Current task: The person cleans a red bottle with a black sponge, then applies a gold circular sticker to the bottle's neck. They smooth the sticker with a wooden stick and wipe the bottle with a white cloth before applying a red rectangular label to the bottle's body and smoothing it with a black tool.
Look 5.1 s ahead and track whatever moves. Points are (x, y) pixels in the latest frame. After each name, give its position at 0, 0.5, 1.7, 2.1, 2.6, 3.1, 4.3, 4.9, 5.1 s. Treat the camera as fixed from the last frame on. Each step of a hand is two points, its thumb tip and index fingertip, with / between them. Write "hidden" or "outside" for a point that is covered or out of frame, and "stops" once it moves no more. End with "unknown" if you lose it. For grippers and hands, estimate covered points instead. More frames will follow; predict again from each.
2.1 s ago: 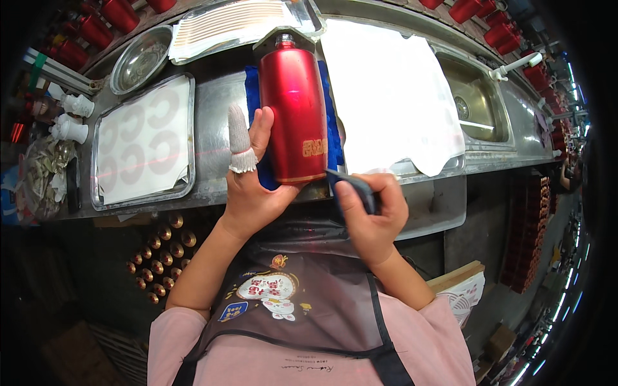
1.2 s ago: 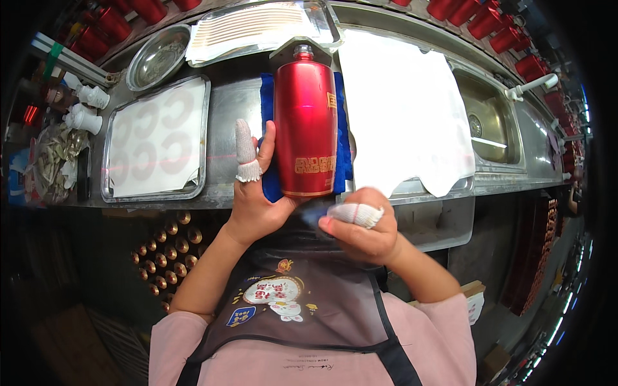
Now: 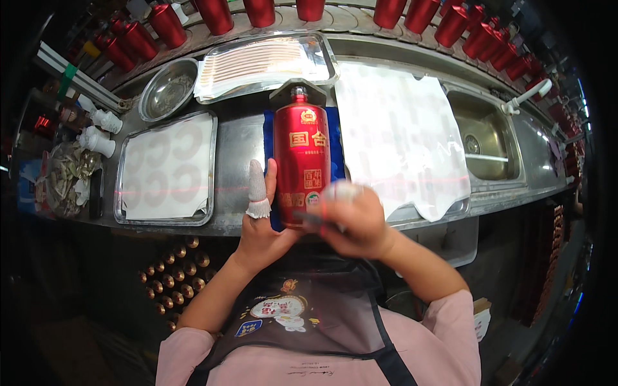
red bottle with gold decals: (302, 159) (299, 160) (302, 160) (304, 159) (316, 158) (315, 157) (328, 153) (143, 315) (196, 328)
black squeegee: (314, 222) (347, 113) (363, 201) (342, 200) (397, 241) hidden hidden hidden hidden
left hand: (311, 227)/(271, 163) (303, 227)/(269, 163) (311, 225)/(269, 163) (302, 204)/(292, 152) (281, 87)/(294, 100) (309, 159)/(313, 135) (292, 73)/(298, 87) (148, 319)/(144, 318) (197, 326)/(193, 326)
right hand: (316, 189)/(316, 181) (327, 144)/(332, 135) (350, 190)/(361, 193) (347, 183)/(359, 186) (379, 205)/(384, 182) (338, 212)/(349, 158) (331, 218)/(352, 148) (177, 244)/(140, 202) (190, 231)/(162, 187)

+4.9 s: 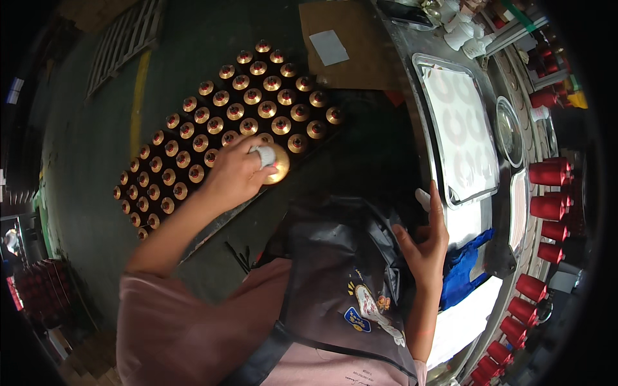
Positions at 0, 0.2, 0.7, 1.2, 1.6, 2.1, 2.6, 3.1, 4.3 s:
red bottle with gold decals: (271, 164) (248, 174) (259, 171) (257, 168) hidden hidden hidden hidden hidden
translucent white cover sheet: (461, 130) (461, 130) (461, 130) (461, 130) (461, 130) (461, 130) (461, 130) (459, 114) (460, 111)
left hand: (271, 175)/(266, 166) (253, 176)/(249, 169) (261, 174)/(260, 171) (265, 154)/(261, 149) (403, 21)/outside (399, 4)/outside outside (444, 176)/(454, 169) (452, 178)/(459, 173)
right hand: (400, 230)/(434, 181) (415, 247)/(447, 207) (424, 254)/(456, 215) (430, 263)/(468, 231) (459, 293)/(491, 277) (470, 300)/(486, 299) (460, 298)/(477, 293) (470, 294)/(488, 289) (473, 293)/(491, 288)

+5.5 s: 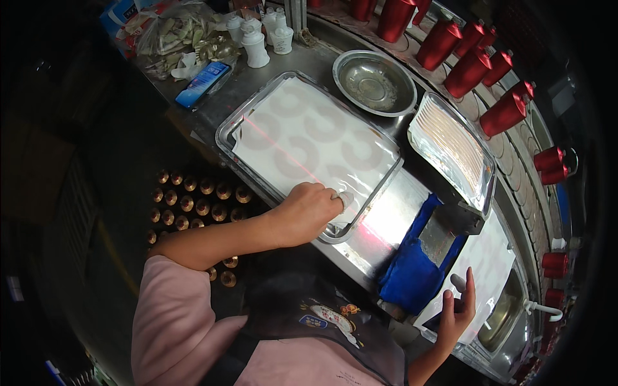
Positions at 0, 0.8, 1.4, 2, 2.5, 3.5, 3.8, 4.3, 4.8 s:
black squeegee: (433, 323) (427, 327) (423, 354) (418, 372) (401, 358) hidden hidden hidden hidden
translucent white cover sheet: (311, 150) (333, 72) (472, 217) (471, 344) (418, 358) hidden hidden hidden hidden
left hand: (322, 212)/(332, 207) (313, 22)/(315, 10) (488, 234)/(509, 204) (454, 339)/(494, 331) (419, 246)/(438, 216) (387, 248)/(399, 229) unknown
right hand: (446, 292)/(470, 270) (440, 300)/(467, 275) (402, 229)/(484, 209) (450, 371)/(455, 365) (416, 358)/(412, 362) (414, 318)/(426, 310) (409, 318)/(422, 311) (403, 314)/(413, 313) (415, 315)/(421, 315)

